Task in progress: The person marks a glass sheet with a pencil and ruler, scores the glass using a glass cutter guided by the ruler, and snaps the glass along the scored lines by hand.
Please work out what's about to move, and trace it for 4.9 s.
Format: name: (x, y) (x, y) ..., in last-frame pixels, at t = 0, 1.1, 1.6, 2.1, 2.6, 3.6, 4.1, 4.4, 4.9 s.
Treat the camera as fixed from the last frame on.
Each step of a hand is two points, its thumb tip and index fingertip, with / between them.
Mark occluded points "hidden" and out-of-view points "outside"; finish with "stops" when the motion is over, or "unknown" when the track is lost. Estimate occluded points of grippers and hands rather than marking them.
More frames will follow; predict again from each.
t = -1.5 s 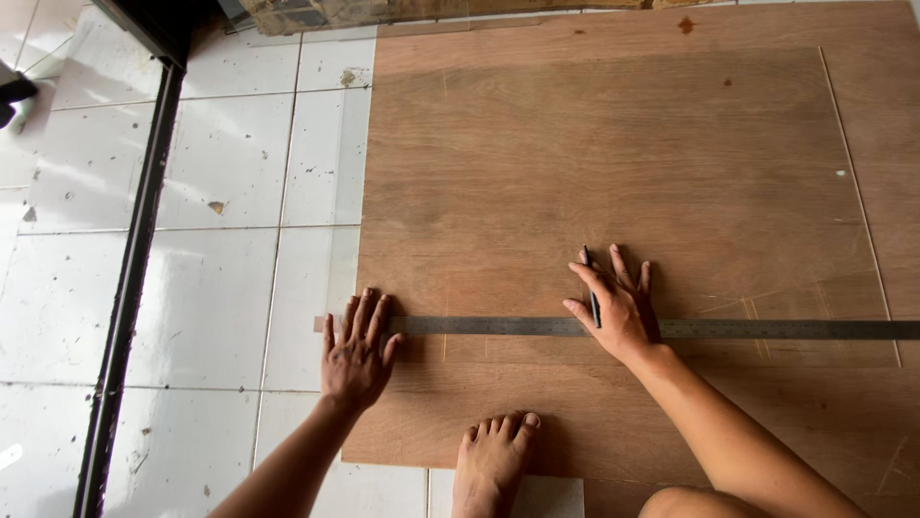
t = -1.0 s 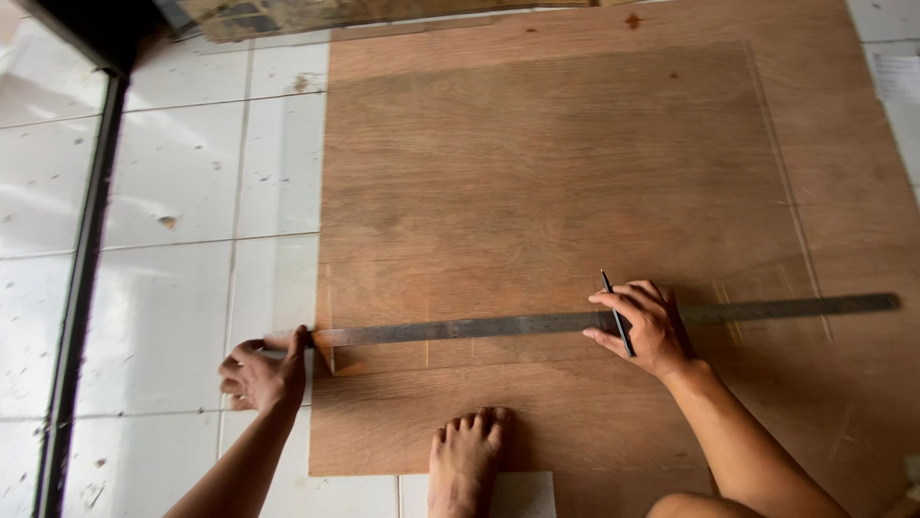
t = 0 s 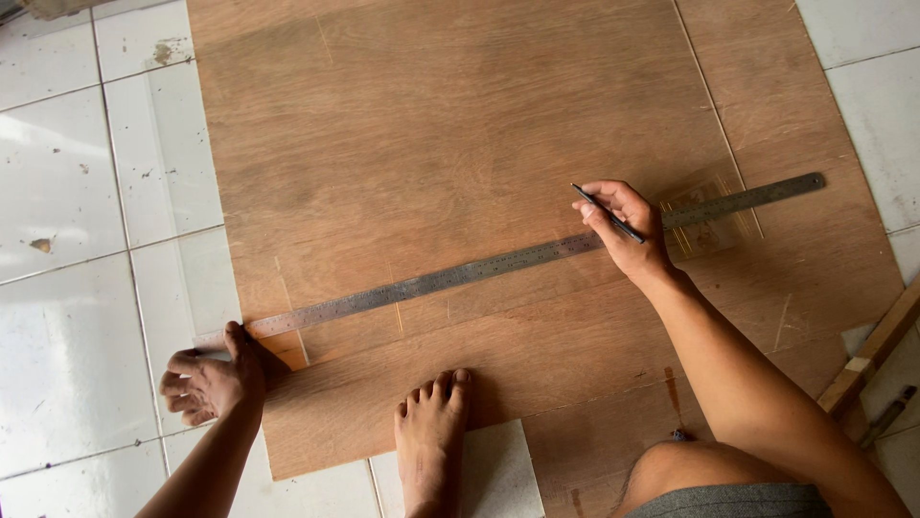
black pencil: (608, 213) (615, 213) (617, 214) (614, 214) (615, 215) (685, 246) (644, 296) (645, 298) (619, 204)
right hand: (580, 207)/(579, 187) (581, 206)/(590, 223) (582, 205)/(588, 221) (579, 207)/(594, 228) (577, 209)/(600, 232) (642, 220)/(632, 255) (608, 280)/(615, 306) (611, 282)/(618, 307) (577, 196)/(581, 219)

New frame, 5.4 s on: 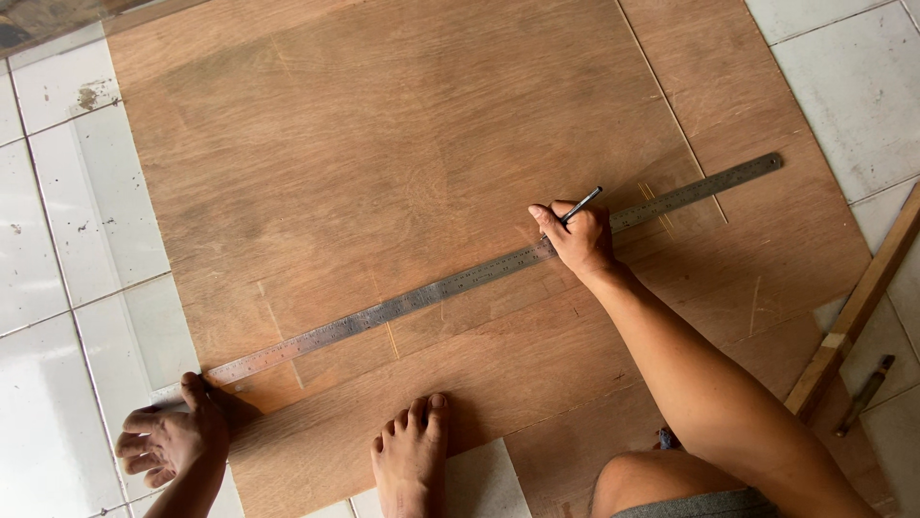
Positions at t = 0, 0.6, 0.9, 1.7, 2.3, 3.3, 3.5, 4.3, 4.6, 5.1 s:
long steel ruler: (470, 278) (471, 278) (473, 276) (474, 278) (471, 280) (429, 43) (409, 27) (382, 85) stops
black pencil: (572, 211) (569, 217) (567, 214) (570, 220) (607, 199) (514, 44) (490, 28) outside outside outside
left hand: (192, 406)/(164, 452) (193, 413)/(163, 459) (187, 400)/(157, 448) (187, 373)/(153, 424) (188, 373)/(157, 422) (160, 134)/(86, 172) (141, 119)/(83, 165) (139, 138)/(74, 177) stops
right hand: (536, 205)/(549, 232) (533, 209)/(548, 233) (534, 209)/(551, 234) (531, 212)/(557, 233) (572, 174)/(558, 176) (495, 43)/(491, 28) (472, 24)/(467, 12) outside outside outside/(448, 2)

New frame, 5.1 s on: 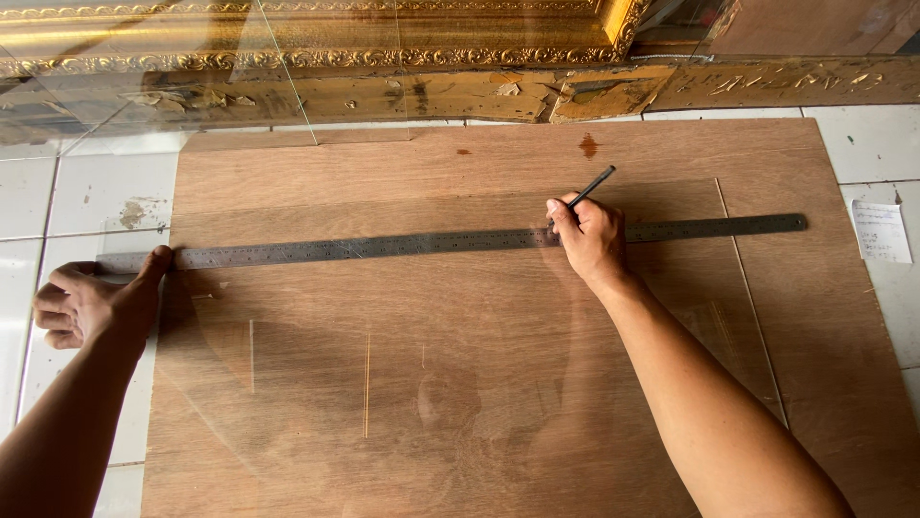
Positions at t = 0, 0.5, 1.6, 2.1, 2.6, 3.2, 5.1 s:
long steel ruler: (457, 242) (458, 242) outside hidden hidden outside hidden
black pencil: (582, 196) (582, 193) (576, 388) (597, 511) outside outside hidden
left hand: (171, 252)/(79, 285) (170, 251)/(83, 287) (462, 454)/(427, 396) outside/(378, 479) outside outside (546, 471)/(548, 388)
right hand: (551, 202)/(553, 220) (551, 201)/(552, 223) (574, 410)/(566, 377) outside/(586, 505) outside outside outside

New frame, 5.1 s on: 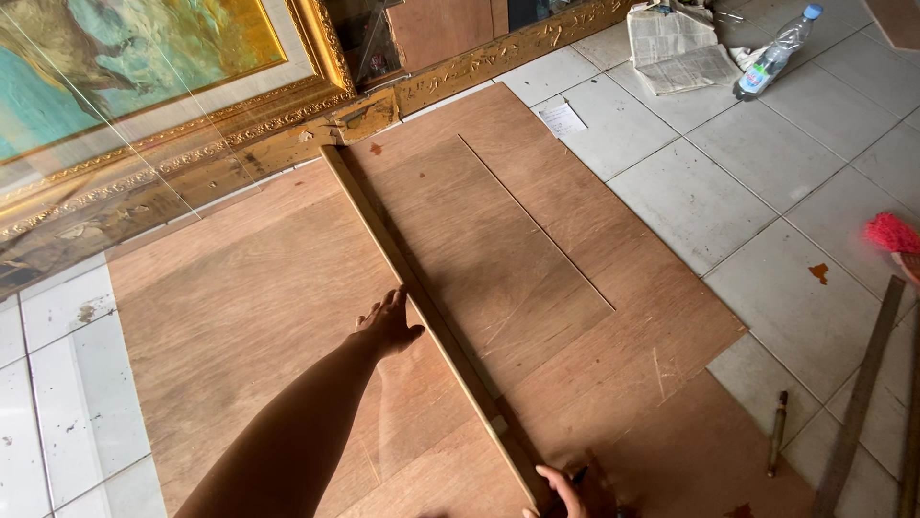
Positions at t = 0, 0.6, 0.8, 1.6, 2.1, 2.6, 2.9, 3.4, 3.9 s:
left hand: (421, 329)/(404, 285) (419, 314)/(397, 274) (426, 311)/(398, 271) (420, 377)/(389, 307) (434, 339)/(391, 278) (431, 340)/(389, 277) (429, 340)/(385, 276) (427, 335)/(384, 273) (423, 336)/(379, 274)
right hand: (525, 501)/(537, 462) (612, 386)/(645, 368) (503, 469)/(522, 415) (507, 478)/(506, 423) (491, 476)/(492, 428) (492, 473)/(492, 426) (487, 467)/(493, 422) (490, 469)/(493, 428) (491, 469)/(491, 430)

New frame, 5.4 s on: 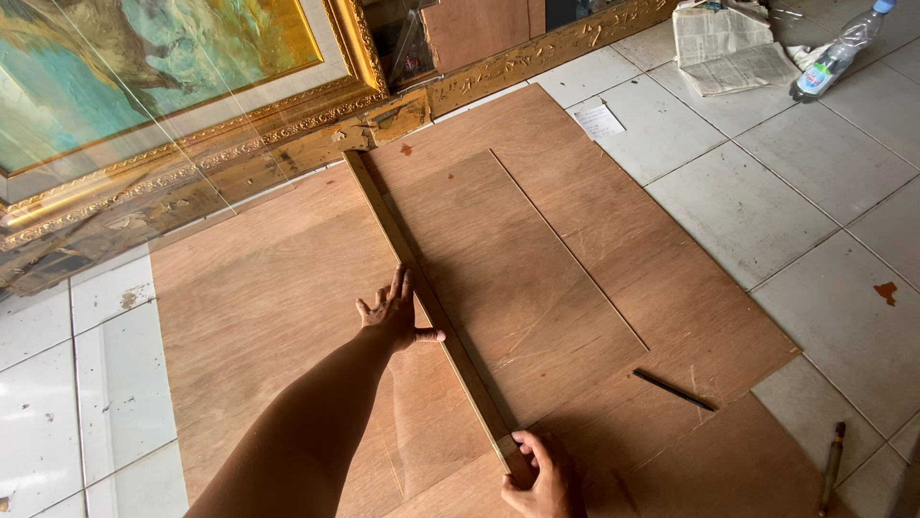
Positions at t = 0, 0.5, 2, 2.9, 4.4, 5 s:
thin swab stick with blue cloth tip: outside outside outside outside (638, 477) (498, 373)
right hand: (510, 480)/(514, 439) (504, 483)/(515, 434) (512, 484)/(519, 446) (506, 482)/(518, 442) (623, 479)/(639, 487) (503, 380)/(505, 378)

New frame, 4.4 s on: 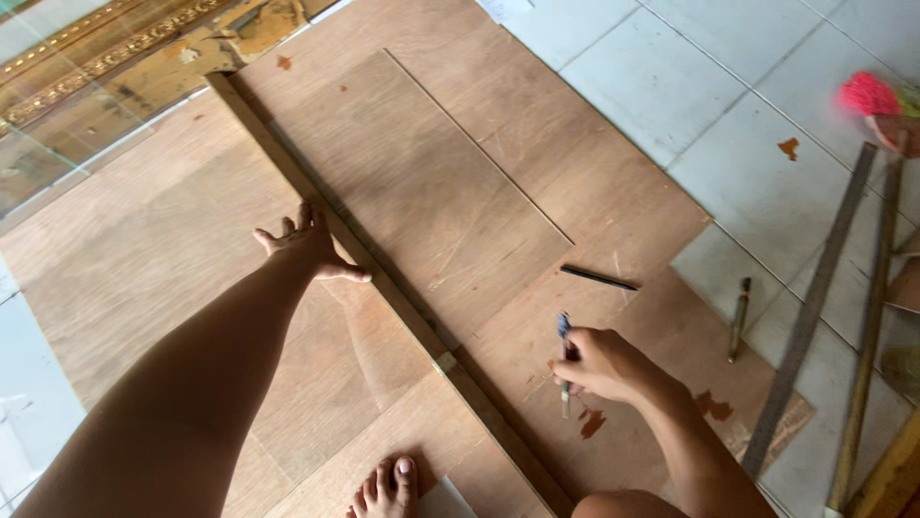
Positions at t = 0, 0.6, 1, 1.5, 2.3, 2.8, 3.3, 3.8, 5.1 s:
long wooden straightedge: (385, 288) (373, 271) (342, 231) (349, 231) (370, 271) (374, 267) (377, 274) (349, 241) (324, 218)
thin swab stick with blue cloth tip: (565, 363) (425, 294) (318, 168) (330, 180) (557, 416) (557, 416) (557, 416) hidden hidden
brass-handled glass cutter: (739, 319) (739, 319) (739, 319) (739, 319) (739, 319) (667, 251) (416, 274) (342, 203) hidden
right hand: (551, 368)/(567, 370) (431, 300)/(433, 298) (321, 172)/(329, 181) (342, 193)/(341, 193) (654, 329)/(661, 323) (650, 264)/(666, 255) (415, 275)/(411, 272) (344, 217)/(346, 213) (265, 109)/(275, 105)

